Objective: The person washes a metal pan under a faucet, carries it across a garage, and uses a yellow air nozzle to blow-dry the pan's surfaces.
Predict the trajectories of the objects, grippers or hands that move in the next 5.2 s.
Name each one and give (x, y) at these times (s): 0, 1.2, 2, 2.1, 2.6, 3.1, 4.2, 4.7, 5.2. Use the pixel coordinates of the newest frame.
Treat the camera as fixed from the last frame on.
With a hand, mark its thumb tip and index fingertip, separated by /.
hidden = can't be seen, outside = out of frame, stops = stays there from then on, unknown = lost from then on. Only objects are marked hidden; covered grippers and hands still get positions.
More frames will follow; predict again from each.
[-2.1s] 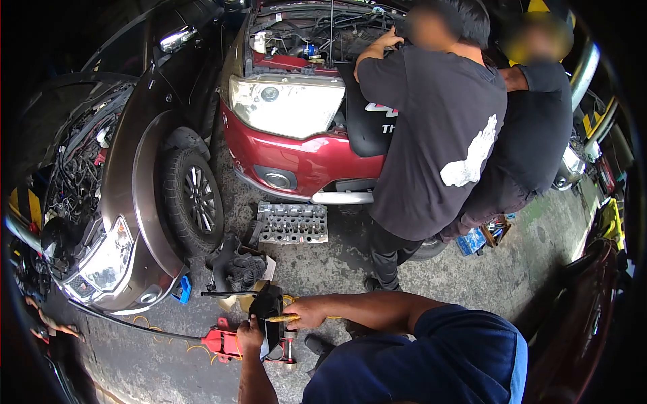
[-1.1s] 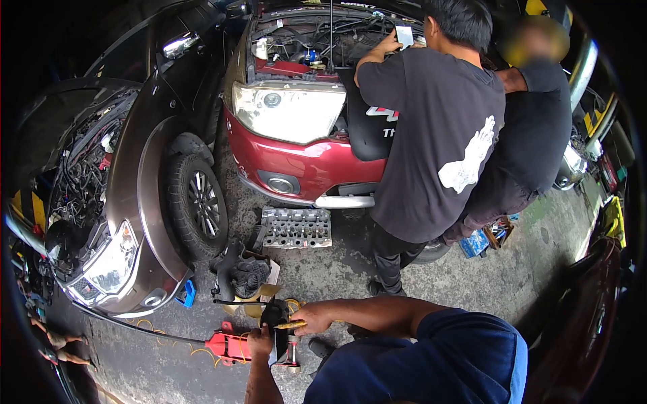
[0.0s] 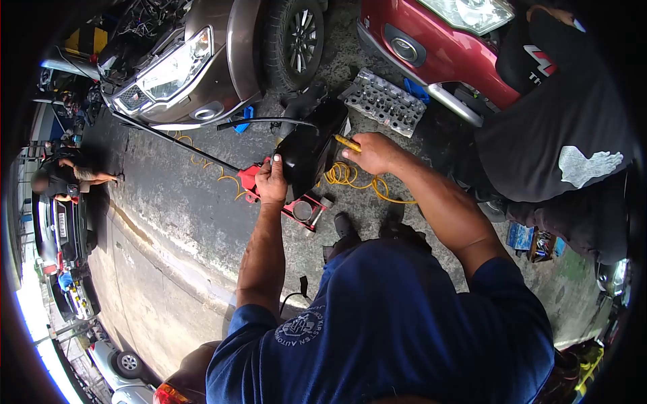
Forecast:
black metal oil pan with tube: (310, 147) (308, 141) (304, 134) (304, 133) (307, 128) (301, 118) (302, 104) (317, 107) (328, 110)
yellow air nozzle with coiled hose: (349, 143) (344, 140) (319, 167) (315, 164) (310, 150) (301, 185) (374, 123) (355, 156) (355, 162)
left hand: (276, 156)/(279, 174) (253, 167)/(268, 166) (252, 143)/(267, 137) (257, 137)/(271, 134) (259, 121)/(275, 123) (248, 108)/(264, 109) (223, 118)/(250, 103) (239, 118)/(268, 105) (255, 122)/(280, 108)
right hand: (341, 154)/(357, 153) (343, 150)/(357, 146) (320, 183)/(334, 174) (318, 183)/(332, 173) (313, 167)/(327, 158) (309, 196)/(318, 183) (366, 132)/(377, 130) (352, 169)/(360, 158) (350, 178)/(366, 168)

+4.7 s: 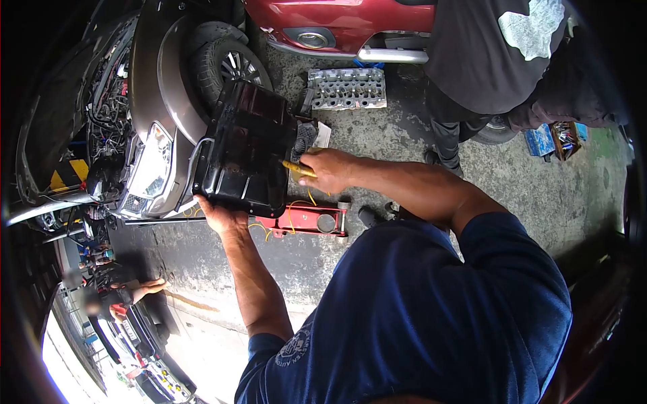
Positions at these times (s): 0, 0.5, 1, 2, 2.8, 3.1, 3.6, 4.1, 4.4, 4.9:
black metal oil pan with tube: (248, 148) (256, 146) (254, 156) (251, 167) (247, 168) (250, 161) (246, 178) (246, 183) (243, 187) (240, 187)
yellow air nozzle with coiled hose: (300, 169) (292, 177) (274, 141) (271, 188) (284, 112) (258, 209) (277, 141) (263, 179) (268, 187) (272, 114)
left hand: (193, 194)/(212, 170) (206, 190)/(223, 167) (211, 205)/(225, 185) (227, 191)/(241, 202) (229, 202)/(245, 200) (234, 200)/(249, 202) (230, 216)/(244, 212) (225, 221)/(238, 217) (222, 224)/(236, 221) (220, 226)/(234, 222)
right hand: (301, 181)/(308, 167) (295, 193)/(307, 176) (275, 160)/(290, 142) (280, 212)/(280, 187) (282, 127)/(292, 117) (269, 223)/(271, 204) (279, 149)/(285, 137) (271, 196)/(274, 177) (275, 201)/(277, 183) (268, 127)/(282, 119)

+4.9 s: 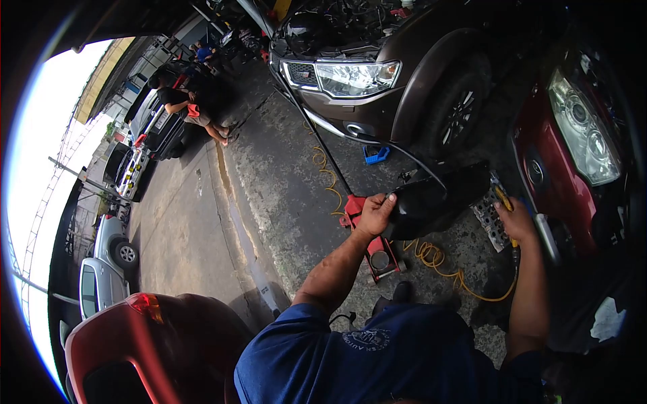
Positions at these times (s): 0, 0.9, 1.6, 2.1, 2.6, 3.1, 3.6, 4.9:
black metal oil pan with tube: (437, 199) (440, 199) (448, 197) (453, 193) (453, 184) (457, 184) (454, 184) (448, 188)
yellow air nozzle with coiled hose: (503, 199) (451, 245) (456, 239) (445, 231) (468, 223) (494, 211) (490, 205) (469, 230)
left hand: (393, 196)/(399, 205) (395, 196)/(395, 210) (403, 181)/(410, 185) (422, 162)/(426, 174) (415, 156)/(425, 164) (416, 154)/(427, 158) (413, 156)/(424, 160) (413, 157)/(428, 166)
right hand: (495, 202)/(500, 207) (447, 265)/(457, 254) (451, 258)/(462, 252) (444, 249)/(455, 240) (464, 237)/(477, 231) (487, 222)/(498, 219) (483, 217)/(491, 214) (462, 241)/(472, 237)

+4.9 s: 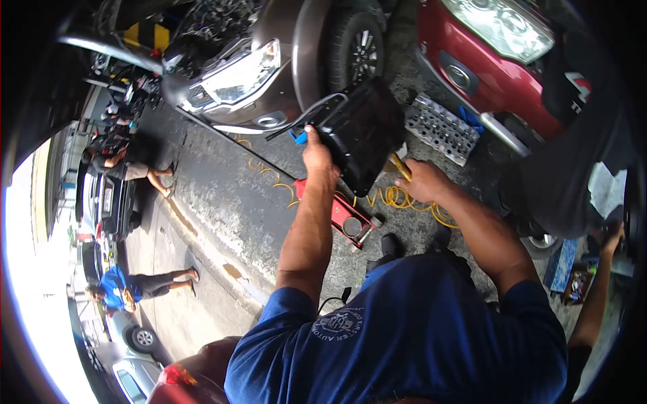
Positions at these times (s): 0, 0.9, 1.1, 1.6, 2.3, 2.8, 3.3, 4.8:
black metal oil pan with tube: (361, 136) (339, 139) (338, 140) (337, 137) (337, 137) (330, 142) (321, 144) (255, 208)
yellow air nozzle with coiled hose: (401, 168) (393, 198) (403, 174) (407, 173) (401, 162) (395, 157) (379, 168) (357, 137)
left hand: (307, 126)/(331, 126) (290, 140)/(317, 137) (286, 143)/(314, 137) (275, 153)/(306, 136) (260, 170)/(287, 152) (259, 167)/(288, 149) (249, 172)/(278, 155) (221, 220)/(241, 211)
right hand: (398, 182)/(408, 172) (397, 206)/(401, 195) (401, 192)/(404, 181) (405, 186)/(413, 173) (404, 176)/(411, 163) (392, 174)/(402, 165) (378, 183)/(388, 173) (356, 144)/(358, 138)

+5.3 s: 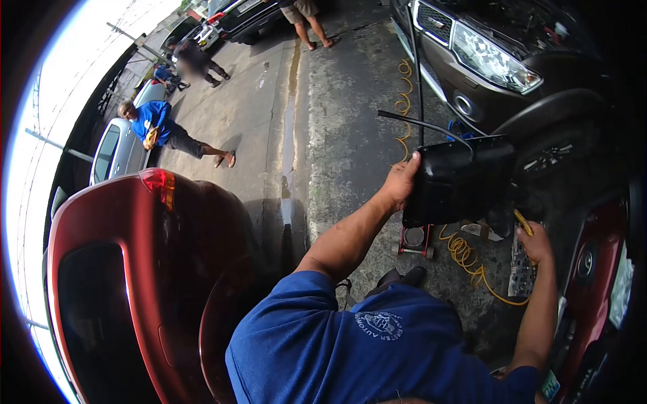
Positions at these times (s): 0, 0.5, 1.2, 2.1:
black metal oil pan with tube: (460, 182) (477, 180) (489, 179) (556, 211)
yellow air nozzle with coiled hose: (524, 223) (554, 205) (550, 192) (574, 251)
left hand: (415, 150)/(431, 168) (418, 152)/(435, 152) (434, 148)/(449, 147) (541, 199)/(537, 186)
right hand: (519, 230)/(520, 230) (548, 210)/(542, 215) (543, 199)/(543, 200) (571, 259)/(569, 258)

